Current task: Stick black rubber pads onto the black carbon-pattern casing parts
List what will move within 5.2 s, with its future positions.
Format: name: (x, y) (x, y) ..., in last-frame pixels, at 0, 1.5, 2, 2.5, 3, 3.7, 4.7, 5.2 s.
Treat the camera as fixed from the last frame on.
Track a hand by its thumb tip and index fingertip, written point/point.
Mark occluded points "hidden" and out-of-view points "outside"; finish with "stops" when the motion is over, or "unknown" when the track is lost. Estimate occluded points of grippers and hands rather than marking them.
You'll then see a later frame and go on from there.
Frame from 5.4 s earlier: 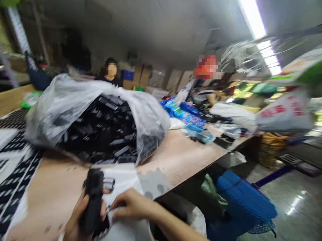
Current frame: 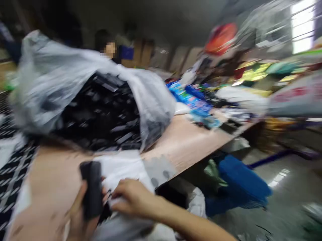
stack of black carbon-pattern casings: hidden (98, 195) (98, 195) (98, 194) (101, 192) (101, 192) (100, 192) (133, 191)
oval black rubber pad: hidden (100, 180) (102, 180) (102, 179) (108, 177) (107, 176) (106, 177) hidden
round black rubber pad: hidden hidden hidden hidden hidden (107, 189) (101, 193) hidden
right hand: (111, 211)/(111, 201) (98, 178)/(108, 177) (99, 177)/(108, 175) (103, 175)/(106, 173) (135, 180)/(138, 182) (103, 190)/(114, 190) (94, 197)/(108, 192) (129, 188)/(126, 173)

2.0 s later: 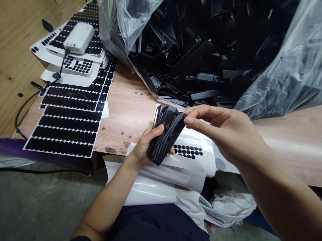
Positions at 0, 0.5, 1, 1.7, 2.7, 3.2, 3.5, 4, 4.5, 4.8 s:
stack of black carbon-pattern casings: (166, 135) (165, 134) (168, 134) (168, 134) (167, 134) (210, 155) hidden hidden hidden hidden
black carbon-pattern casing: hidden hidden hidden hidden hidden hidden hidden hidden (169, 126) (153, 127)
black carbon-pattern casing: hidden hidden hidden hidden hidden hidden hidden hidden (187, 126) (181, 117)
round black rubber pad: hidden hidden hidden (184, 137) (175, 136) hidden hidden hidden hidden hidden
left hand: (165, 123)/(171, 134) (166, 122)/(172, 133) (169, 123)/(172, 132) (169, 123)/(172, 131) (168, 123)/(174, 130) (178, 135)/(171, 116) (193, 156)/(198, 147) (154, 141)/(155, 140) (171, 133)/(170, 121) (164, 128)/(169, 133)
right hand: (181, 119)/(186, 122) (183, 119)/(184, 118) (199, 142)/(201, 145) (185, 136)/(188, 141) (169, 136)/(180, 139) (216, 151)/(200, 130) unknown

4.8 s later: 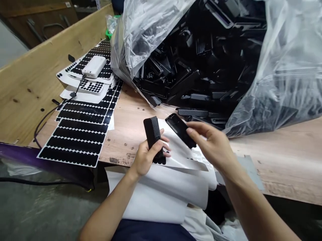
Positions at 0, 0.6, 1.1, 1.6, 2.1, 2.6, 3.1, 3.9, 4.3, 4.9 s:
black carbon-pattern casing: (154, 139) (180, 159) (161, 149) (155, 159) (163, 149) (161, 147) stops
black carbon-pattern casing: (181, 131) (189, 124) stops
white sheet of round black pads: (185, 163) (185, 163) (184, 164) (181, 147) (183, 151) stops
round black rubber pad: hidden hidden hidden hidden hidden (171, 145) (164, 146) stops
left hand: (163, 140)/(169, 145) (179, 168)/(172, 167) (154, 136)/(164, 144) (151, 136)/(164, 160) (161, 137)/(168, 144) (160, 136)/(165, 141) (161, 137)/(166, 140) (160, 137)/(166, 141) (161, 137)/(166, 142) (155, 134)/(165, 142)
right hand: (183, 129)/(184, 125) (200, 144)/(190, 152) (189, 164)/(187, 164) (192, 145)/(199, 149) (178, 148)/(179, 151) (170, 143)/(174, 149) (161, 148)/(168, 150) (159, 145)/(170, 150) (160, 144)/(170, 147) (170, 137)/(172, 144)

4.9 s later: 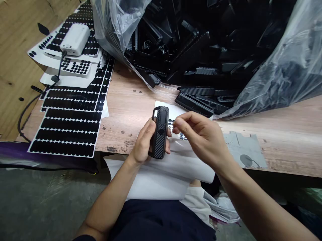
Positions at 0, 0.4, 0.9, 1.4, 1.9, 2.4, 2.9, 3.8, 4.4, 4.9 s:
black carbon-pattern casing: (159, 133) (148, 127) (146, 129) (158, 129) (163, 134) (163, 135) (163, 135) (164, 135) (156, 127) (150, 125)
black carbon-pattern casing: (193, 106) (193, 106) (193, 106) (193, 106) (193, 106) (193, 106) (193, 106) (193, 106) (193, 104) (162, 123)
oval black rubber pad: hidden hidden (168, 143) (182, 129) (173, 121) (172, 122) (172, 122) (174, 121) (155, 112) (154, 113)
round black rubber pad: (162, 131) (147, 123) (142, 127) (158, 127) hidden hidden hidden hidden hidden hidden
left hand: (154, 118)/(165, 127) (142, 115)/(155, 127) (142, 115)/(155, 132) (155, 118)/(160, 125) (163, 125)/(169, 129) (162, 124)/(168, 129) (163, 124)/(169, 128) (163, 125)/(166, 130) (159, 117)/(166, 113) (157, 121)/(169, 126)
right hand: (170, 121)/(173, 129) (164, 147)/(163, 137) (167, 144)/(156, 134) (183, 125)/(185, 127) (175, 117)/(179, 119) (172, 116)/(177, 120) (174, 116)/(175, 118) (165, 128)/(165, 117) (191, 111)/(194, 101) (182, 117)/(181, 116)

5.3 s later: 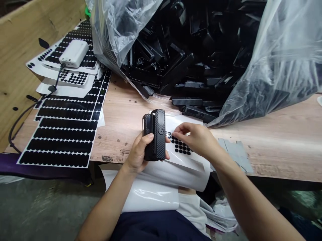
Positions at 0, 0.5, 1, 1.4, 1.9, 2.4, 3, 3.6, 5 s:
black carbon-pattern casing: (147, 137) (150, 136) (149, 136) (149, 136) (141, 132) (151, 139) (151, 139) (151, 139) (145, 138)
black carbon-pattern casing: (159, 135) (162, 136) (161, 136) (160, 137) (152, 132) (164, 141) (164, 141) (163, 141) (156, 140)
oval black rubber pad: hidden hidden hidden hidden hidden (179, 127) (173, 127) (173, 128) (155, 125)
round black rubber pad: (171, 135) (167, 134) (164, 134) (163, 135) (153, 128) hidden hidden hidden hidden
left hand: (154, 131)/(163, 135) (158, 135)/(162, 132) (157, 134)/(161, 132) (157, 135)/(164, 133) (146, 128)/(157, 136) (156, 138)/(167, 128) (155, 137)/(166, 140) (155, 137)/(167, 133) (154, 139)/(162, 134)
right hand: (172, 133)/(176, 136) (166, 134)/(169, 139) (161, 138)/(167, 136) (159, 138)/(167, 136) (161, 142)/(161, 143) (183, 119)/(184, 121) (176, 122)/(181, 129) (174, 123)/(179, 125) (179, 109)/(183, 99)

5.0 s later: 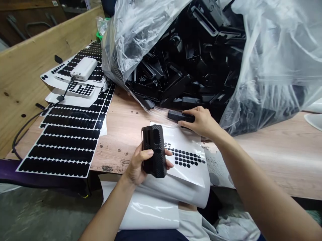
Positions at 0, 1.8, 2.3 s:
right hand: (178, 121)/(182, 113) (168, 138)/(169, 135) (162, 139)/(165, 138)

